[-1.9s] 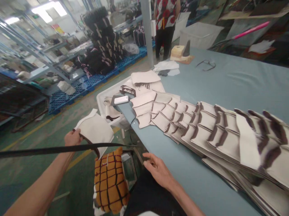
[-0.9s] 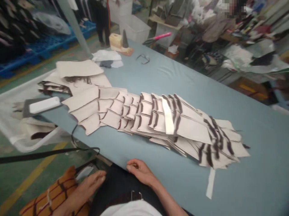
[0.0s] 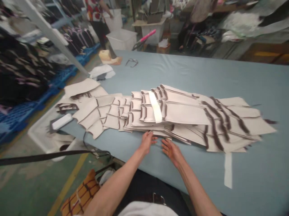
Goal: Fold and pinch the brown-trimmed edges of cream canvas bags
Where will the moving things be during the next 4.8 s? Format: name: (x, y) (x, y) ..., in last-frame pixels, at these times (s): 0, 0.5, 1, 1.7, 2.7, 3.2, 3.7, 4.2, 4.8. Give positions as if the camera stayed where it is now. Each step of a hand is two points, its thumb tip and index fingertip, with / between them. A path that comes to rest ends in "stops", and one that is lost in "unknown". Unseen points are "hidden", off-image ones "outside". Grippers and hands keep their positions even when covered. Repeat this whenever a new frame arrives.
cream canvas bag with brown trim: (89, 117) (89, 117) (90, 118) (90, 122) (143, 191) (153, 205) (161, 201) (148, 192) (144, 194)
right hand: (165, 139)/(163, 139) (155, 134)/(156, 135) (154, 135)/(156, 135) (146, 137)/(147, 138) outside/(170, 201) outside/(161, 207) (173, 207)/(166, 188) (152, 191)/(156, 186) (140, 178)/(148, 181)

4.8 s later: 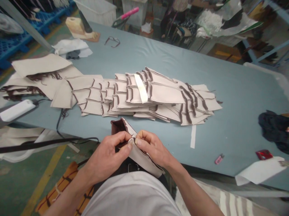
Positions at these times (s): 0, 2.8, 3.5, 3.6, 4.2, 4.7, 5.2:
cream canvas bag with brown trim: (138, 150) (146, 125) (150, 144) (146, 148) (129, 153) (133, 146) (131, 139)
white fabric strip: (193, 136) (192, 130) (156, 125) (148, 127) (127, 132) (143, 126) (137, 126)
left hand: (133, 142)/(133, 151) (151, 122)/(145, 125) (150, 127)/(152, 127) (144, 125)/(146, 128) (134, 137)/(134, 143) (133, 139)/(130, 128) (130, 134)/(133, 138)
right hand: (132, 141)/(139, 146) (191, 124)/(193, 124) (159, 125)/(157, 134) (151, 130)/(151, 139) (129, 134)/(129, 134) (144, 118)/(142, 125) (136, 124)/(141, 132)

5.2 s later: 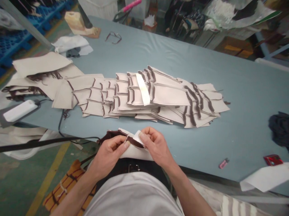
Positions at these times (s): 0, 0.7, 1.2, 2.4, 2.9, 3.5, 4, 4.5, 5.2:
cream canvas bag with brown trim: (132, 148) (131, 143) (129, 145) (126, 141) (126, 141) (125, 138) (124, 138) (119, 133) (128, 144)
white fabric strip: (138, 137) (141, 136) (139, 136) (134, 134) (134, 132) (135, 131) (134, 133) (133, 136) (132, 139)
left hand: (131, 143)/(134, 145) (129, 138)/(136, 137) (125, 137)/(132, 137) (124, 133)/(130, 134) unknown
right hand: (137, 133)/(142, 140) (134, 133)/(139, 138) (132, 134)/(138, 139) (128, 129)/(136, 136) (128, 129)/(136, 135) (127, 128)/(134, 132) (126, 129)/(134, 134) (125, 130)/(131, 134) (125, 122)/(131, 133)

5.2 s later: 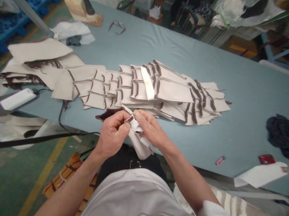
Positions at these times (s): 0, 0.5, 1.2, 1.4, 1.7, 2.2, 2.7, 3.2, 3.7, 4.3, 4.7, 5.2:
cream canvas bag with brown trim: (133, 135) (131, 150) (124, 181) (120, 185) (123, 178) (126, 173) (124, 182) (119, 179) (125, 174) (124, 182) (129, 185) (139, 177)
white fabric strip: (138, 130) (141, 146) (132, 177) (129, 180) (132, 176) (128, 178) (129, 175) (124, 177) (115, 174) (130, 184) (129, 195) (129, 188)
left hand: (129, 124)/(129, 128) (118, 123)/(120, 127) (117, 147)/(122, 151) (117, 149)/(116, 148) (120, 145)/(122, 143) (120, 143)/(124, 144) (126, 135)/(121, 135) (127, 125)/(123, 129) (119, 120)/(125, 133) (147, 150)/(112, 146) (145, 158)/(107, 153) (134, 139)/(110, 145)
right hand: (132, 112)/(136, 124) (150, 161)/(156, 168) (108, 165)/(125, 139) (113, 161)/(137, 149) (127, 144)/(140, 148) (126, 154)/(142, 151) (122, 138)/(134, 145) (124, 146)/(139, 151) (122, 143)/(136, 150) (127, 147)/(141, 149) (126, 152)/(134, 157) (125, 159)/(146, 155)

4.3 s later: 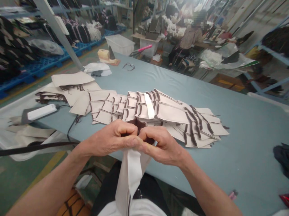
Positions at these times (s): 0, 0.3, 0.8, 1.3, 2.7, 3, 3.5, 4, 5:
cream canvas bag with brown trim: (130, 169) (134, 171) (140, 166) (139, 167) (151, 152) (156, 179) (146, 182) (141, 182) (138, 171)
white fabric strip: (134, 171) (133, 178) (133, 172) (131, 173) (135, 162) (132, 169) (127, 179) (122, 188) (125, 180)
left hand: (147, 143)/(123, 145) (145, 148)/(120, 149) (140, 136)/(121, 146) (139, 141)/(121, 146) (127, 138)/(126, 135) (157, 160)/(147, 146) (147, 154)/(144, 154) (140, 157)/(140, 156) (135, 143)/(135, 150)
right hand: (133, 145)/(143, 150) (133, 149)/(138, 154) (133, 149)/(146, 154) (138, 144)/(141, 154) (164, 137)/(172, 147) (155, 144)/(163, 153) (153, 147)/(157, 155) (138, 162)/(144, 158) (142, 150)/(143, 155)

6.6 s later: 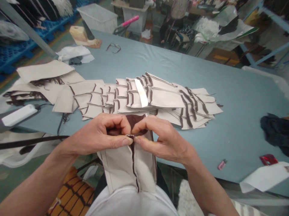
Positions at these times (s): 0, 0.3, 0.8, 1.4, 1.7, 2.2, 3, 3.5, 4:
cream canvas bag with brown trim: (130, 159) (132, 155) (136, 156) (135, 160) (134, 162) (133, 159) (137, 152) (131, 151) (131, 150)
left hand: (133, 140)/(123, 141) (131, 131)/(131, 136) (133, 133)/(129, 140) (131, 135)/(131, 138) (132, 135)/(130, 141) (127, 131)/(130, 136) (131, 127)/(134, 130) (131, 127)/(127, 134) (130, 113)/(133, 121)
right hand: (136, 136)/(135, 138) (139, 130)/(137, 134) (141, 133)/(138, 134) (141, 131)/(140, 135) (142, 138)/(139, 135) (140, 137)/(141, 138) (144, 132)/(142, 134) (139, 131)/(139, 133) (139, 123)/(137, 126)

